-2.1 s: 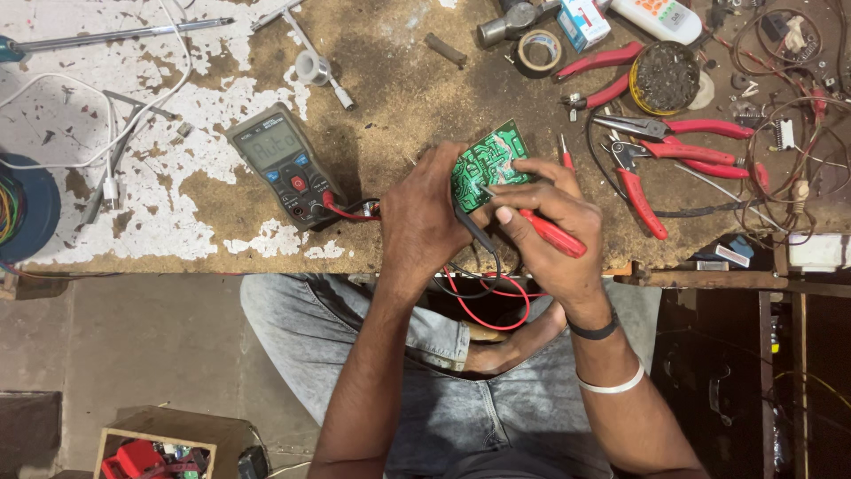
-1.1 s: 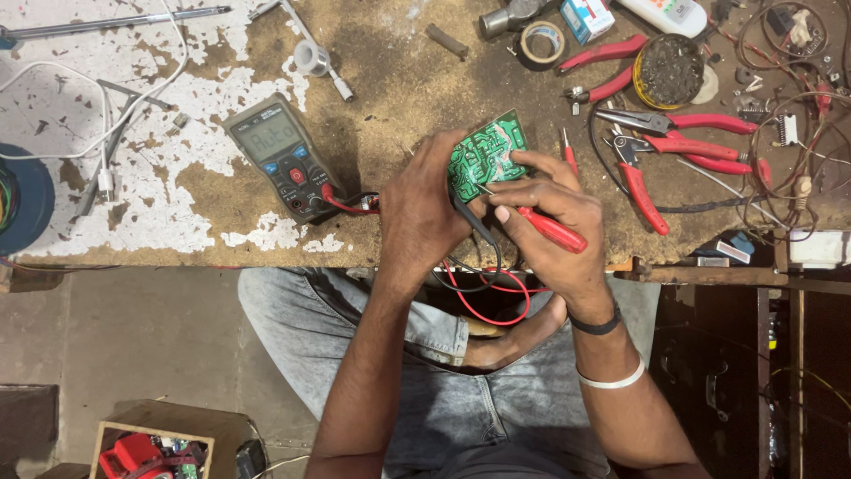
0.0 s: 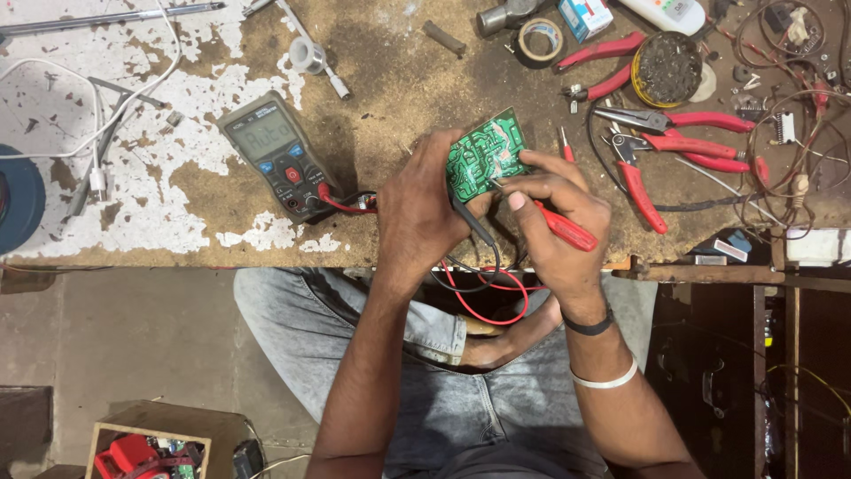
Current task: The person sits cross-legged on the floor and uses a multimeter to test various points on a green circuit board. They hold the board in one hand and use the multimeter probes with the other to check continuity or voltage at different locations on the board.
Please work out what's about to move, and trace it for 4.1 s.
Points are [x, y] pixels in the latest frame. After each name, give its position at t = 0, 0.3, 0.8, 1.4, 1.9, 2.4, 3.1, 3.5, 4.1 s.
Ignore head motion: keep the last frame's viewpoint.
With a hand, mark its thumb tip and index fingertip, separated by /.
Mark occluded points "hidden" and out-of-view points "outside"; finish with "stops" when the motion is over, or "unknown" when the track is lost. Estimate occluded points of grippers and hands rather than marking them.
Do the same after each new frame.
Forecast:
red-handled screwdriver: [548, 217] [547, 216] [540, 222] [533, 219] [528, 222] stops
left hand: [489, 200]/[462, 135] [489, 200]/[461, 136] [496, 199]/[462, 135] [496, 201]/[454, 107] [493, 204]/[471, 130] [492, 199]/[470, 129] [483, 200]/[468, 131] [478, 198]/[468, 130] [484, 189]/[454, 112]
right hand: [514, 193]/[509, 188] [511, 196]/[507, 188] [501, 204]/[501, 193] [494, 212]/[497, 192] [489, 217]/[487, 198] stops

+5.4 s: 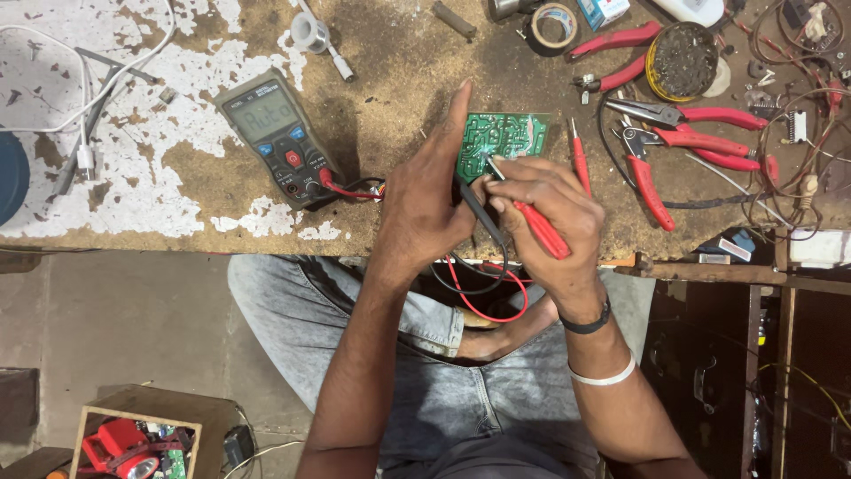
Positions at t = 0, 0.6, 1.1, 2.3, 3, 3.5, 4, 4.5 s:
red-handled screwdriver: [529, 213] [530, 212] [523, 216] [525, 214] [529, 213] [527, 214] [574, 211] [567, 195]
left hand: [485, 182]/[459, 81] [479, 180]/[461, 80] [470, 184]/[465, 79] [470, 185]/[459, 84] [481, 182]/[460, 83] [478, 182]/[461, 81] [489, 186]/[457, 84] [515, 203]/[469, 86]
right hand: [494, 199]/[495, 184] [497, 202]/[496, 185] [493, 203]/[492, 188] [495, 205]/[491, 189] [496, 203]/[494, 187] [495, 205]/[494, 188] [595, 205]/[541, 177] [549, 183]/[549, 178]

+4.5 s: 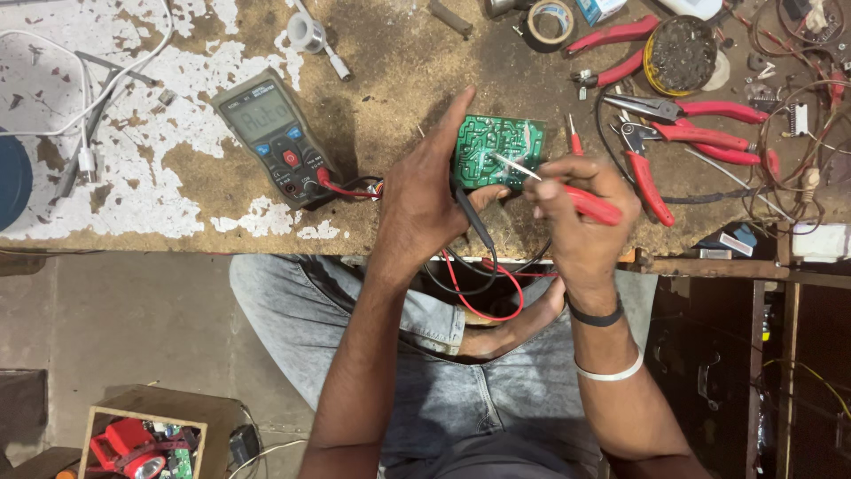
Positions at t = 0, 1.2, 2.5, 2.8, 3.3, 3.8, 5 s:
green circuit board: [499, 152] [489, 146] [484, 141] stops
red-handled screwdriver: [565, 193] [534, 203] [532, 200] [531, 202] stops
left hand: [513, 201]/[465, 85] [498, 182]/[452, 117] [498, 177]/[445, 118] [493, 179]/[447, 120] [499, 174]/[444, 119] [497, 175]/[444, 118] [498, 166]/[443, 115]
right hand: [547, 182]/[547, 176] [509, 192]/[507, 183] [503, 191]/[504, 179] [500, 195]/[502, 183] stops

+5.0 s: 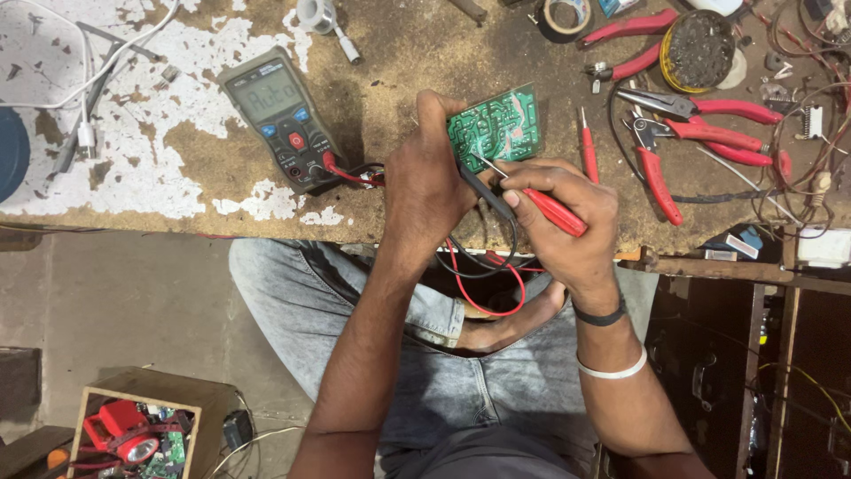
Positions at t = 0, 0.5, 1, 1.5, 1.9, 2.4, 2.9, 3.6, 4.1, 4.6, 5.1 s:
green circuit board: [493, 129] [502, 124] [502, 130] [500, 129] [499, 126] [504, 125] [505, 129] [504, 129] [502, 131] [514, 135] [518, 137]
red-handled screwdriver: [535, 197] [543, 197] [551, 194] [553, 197] [550, 196] [558, 198] [564, 205] [564, 197] [568, 201] stops
left hand: [507, 160]/[453, 106] [509, 162]/[464, 100] [512, 162]/[462, 105] [511, 161]/[457, 105] [512, 160]/[459, 104] [511, 164]/[467, 104] [511, 168]/[463, 107] [515, 169]/[465, 110] [510, 166]/[460, 106] [518, 170]/[473, 114] [522, 179]/[485, 109]
right hand: [509, 193]/[507, 179] [516, 192]/[517, 179] [523, 187]/[525, 177] [526, 191]/[527, 178] [523, 192]/[524, 181] [529, 188]/[533, 174] [532, 198]/[530, 180] [533, 188]/[533, 172] [536, 197]/[537, 178] [532, 199]/[539, 174] [536, 192]/[537, 173]

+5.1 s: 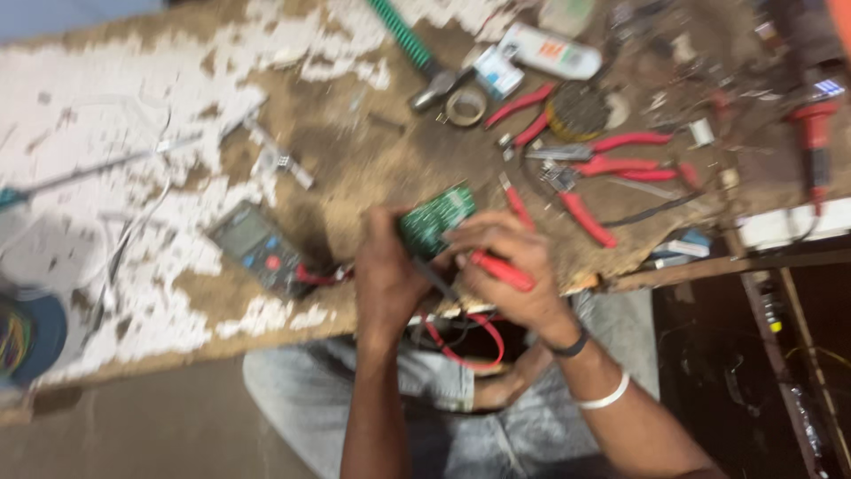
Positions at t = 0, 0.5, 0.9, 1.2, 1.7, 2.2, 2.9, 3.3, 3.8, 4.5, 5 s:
left hand: [455, 249]/[405, 205] [450, 252]/[404, 210] [451, 262]/[410, 214] [453, 257]/[407, 213] [451, 257]/[408, 213] [452, 258]/[409, 215] [452, 255]/[406, 214] [451, 251]/[406, 213] [449, 254]/[411, 195] [450, 256]/[411, 190] [452, 256]/[411, 188]

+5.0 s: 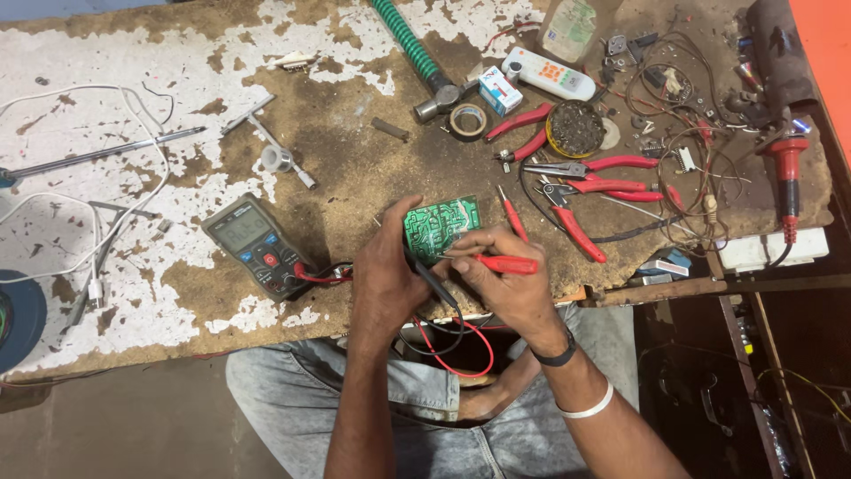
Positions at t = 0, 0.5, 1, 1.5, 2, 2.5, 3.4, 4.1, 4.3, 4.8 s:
left hand: [450, 263]/[414, 195] [454, 264]/[415, 195] [450, 263]/[412, 193] [454, 265]/[410, 193] [453, 260]/[413, 209] stops

